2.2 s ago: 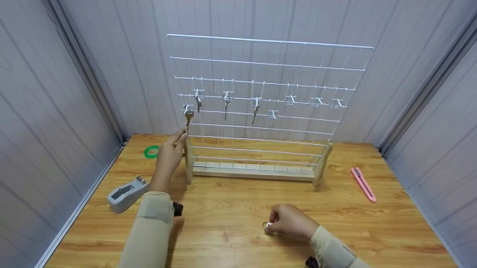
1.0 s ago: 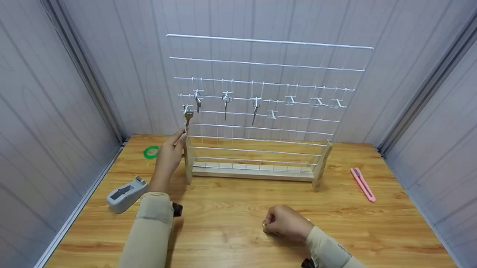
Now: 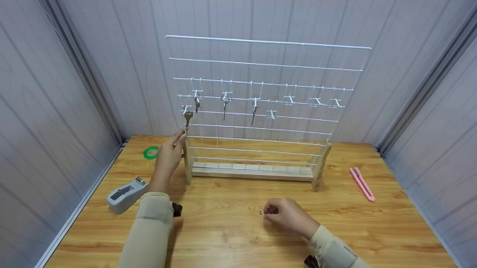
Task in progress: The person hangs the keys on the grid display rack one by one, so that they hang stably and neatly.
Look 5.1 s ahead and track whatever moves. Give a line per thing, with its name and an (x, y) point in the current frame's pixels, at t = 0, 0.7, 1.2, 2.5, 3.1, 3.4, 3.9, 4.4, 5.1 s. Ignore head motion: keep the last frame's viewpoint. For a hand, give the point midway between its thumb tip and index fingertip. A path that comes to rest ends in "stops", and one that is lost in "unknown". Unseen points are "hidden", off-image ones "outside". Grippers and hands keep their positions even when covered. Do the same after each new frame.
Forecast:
silver key with ring: (264, 214) (266, 204) (271, 172) (273, 126) (269, 124) stops
right hand: (261, 215) (259, 196) (268, 163) (273, 118) (271, 118) (270, 119) (273, 125) (276, 160) (292, 215)

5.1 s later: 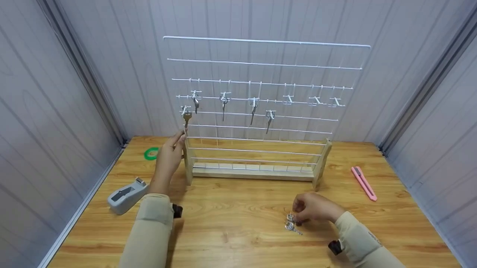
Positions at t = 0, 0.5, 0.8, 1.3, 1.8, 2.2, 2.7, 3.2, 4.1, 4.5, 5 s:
silver key with ring: (298, 223) (296, 221) (296, 222) (296, 223) (291, 223) (284, 218) (277, 188) (278, 161) (290, 116) stops
right hand: (292, 215) (296, 222) (295, 223) (294, 225) (288, 224) (278, 211) (276, 181) (280, 151) (293, 106) (293, 102) (289, 104)

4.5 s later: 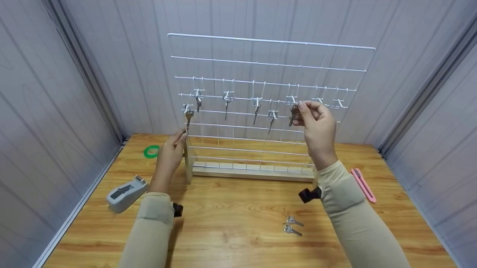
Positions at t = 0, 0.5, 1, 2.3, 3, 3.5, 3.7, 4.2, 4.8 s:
right hand: (296, 103) (292, 104) (296, 119) (293, 177) (289, 219) stops

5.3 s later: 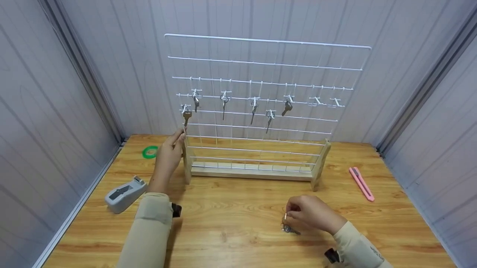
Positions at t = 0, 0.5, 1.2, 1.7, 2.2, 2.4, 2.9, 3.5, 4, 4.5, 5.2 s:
silver key with ring: (285, 217) (282, 207) (285, 194) (293, 167) (311, 130) (316, 124) (318, 114) (316, 108) stops
right hand: (285, 213) (282, 206) (284, 189) (296, 159) (316, 120) (320, 112) (324, 101) (318, 100) (318, 102) (317, 125) (285, 199)

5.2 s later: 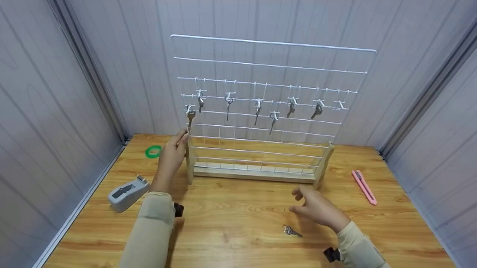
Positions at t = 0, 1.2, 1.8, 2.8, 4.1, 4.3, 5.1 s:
silver key with ring: (291, 231) (287, 230) (286, 231) (286, 232) (301, 192) (311, 181) (338, 134)
right hand: (287, 201) (285, 229) (284, 232) (285, 234) (297, 184) (307, 172) (340, 126)

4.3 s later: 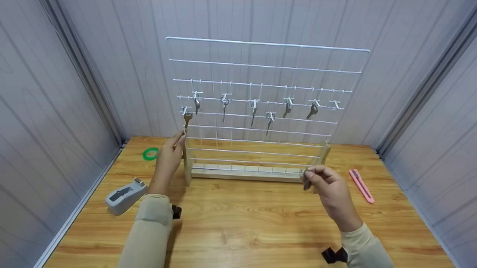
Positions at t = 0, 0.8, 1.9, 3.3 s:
silver key with ring: (307, 181) (334, 134) (334, 119) (334, 114)
right hand: (304, 172) (336, 125) (334, 112) (327, 148)

